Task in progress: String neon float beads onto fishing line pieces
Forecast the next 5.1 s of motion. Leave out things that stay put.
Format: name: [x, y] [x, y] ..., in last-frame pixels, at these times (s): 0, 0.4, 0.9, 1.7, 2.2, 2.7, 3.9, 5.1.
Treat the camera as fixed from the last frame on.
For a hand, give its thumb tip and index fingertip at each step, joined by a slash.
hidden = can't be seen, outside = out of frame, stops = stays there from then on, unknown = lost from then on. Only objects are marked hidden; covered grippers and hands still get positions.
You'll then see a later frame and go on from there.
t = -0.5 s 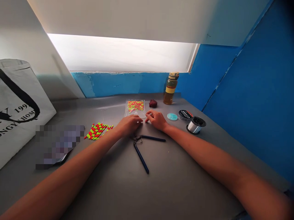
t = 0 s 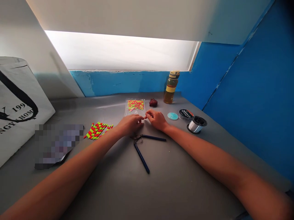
left hand: [141, 123]/[144, 122] [139, 126]/[141, 129] [140, 127]/[138, 129] [141, 126]/[140, 128] [142, 119]/[143, 116] stops

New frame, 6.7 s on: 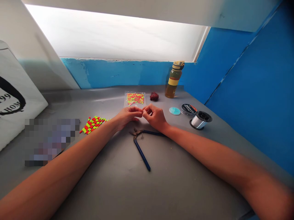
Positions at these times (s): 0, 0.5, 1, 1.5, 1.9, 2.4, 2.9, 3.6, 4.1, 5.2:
left hand: [143, 114]/[143, 113] [143, 114]/[143, 112] [146, 98]/[145, 97] [148, 96]/[146, 96] [147, 98]/[147, 97] [147, 98]/[146, 97] [148, 98]/[146, 97] [147, 98]/[146, 98] [146, 98]/[146, 97] [141, 111]/[142, 112]
right hand: [144, 112]/[144, 113] [144, 112]/[144, 112] [148, 100]/[149, 102] [150, 97]/[149, 100] [149, 98]/[149, 102] [149, 99]/[149, 101] [149, 99]/[149, 101] [149, 100]/[149, 102] [148, 97]/[147, 100] [144, 111]/[144, 112]

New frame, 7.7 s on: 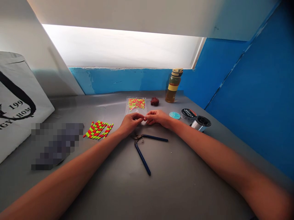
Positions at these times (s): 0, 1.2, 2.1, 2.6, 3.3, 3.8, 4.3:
right hand: [145, 117]/[146, 118] [145, 118]/[146, 118] [147, 115]/[147, 115] [148, 114]/[148, 114] [149, 114]/[150, 115] [146, 110]/[148, 111] [146, 109]/[148, 109]

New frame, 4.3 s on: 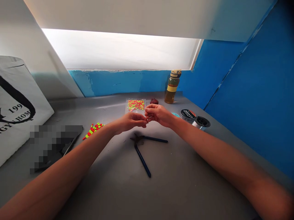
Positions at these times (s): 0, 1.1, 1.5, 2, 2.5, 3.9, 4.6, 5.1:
left hand: [147, 124]/[148, 124] [140, 124]/[140, 125] [142, 126]/[142, 127] [143, 122]/[143, 124] [141, 117]/[141, 119] [137, 121]/[143, 120] [137, 119]/[137, 120] [137, 121]/[138, 121]
right hand: [145, 110]/[147, 111] [151, 107]/[153, 112] [141, 119]/[137, 107] [145, 121]/[140, 121] [144, 121]/[146, 123] [147, 118]/[149, 120] [146, 119]/[147, 121] [146, 116]/[147, 119]

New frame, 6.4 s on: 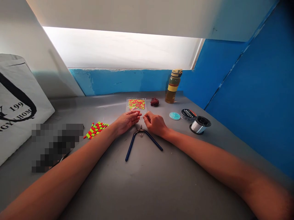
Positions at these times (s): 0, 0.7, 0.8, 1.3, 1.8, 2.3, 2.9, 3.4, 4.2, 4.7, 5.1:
neon red float bead: [139, 118] [139, 119] [139, 119] [139, 119] [139, 119] [139, 118] [141, 120] [142, 122] [142, 124] stops
left hand: [139, 114]/[140, 112] [138, 114]/[140, 111] [138, 114]/[140, 111] [139, 114]/[140, 110] [139, 114]/[140, 110] [140, 114]/[140, 112] [141, 117]/[141, 116] [142, 123]/[143, 123] [141, 126]/[143, 126] [142, 127]/[144, 127] [142, 128]/[143, 128]
right hand: [145, 118]/[145, 119] [145, 118]/[146, 120] [145, 118]/[146, 120] [145, 118]/[146, 120] [145, 118]/[146, 120] [144, 119]/[144, 120] [142, 120]/[142, 122] [145, 123]/[145, 122] [142, 125]/[143, 122] [143, 127]/[144, 123] [143, 128]/[143, 124]

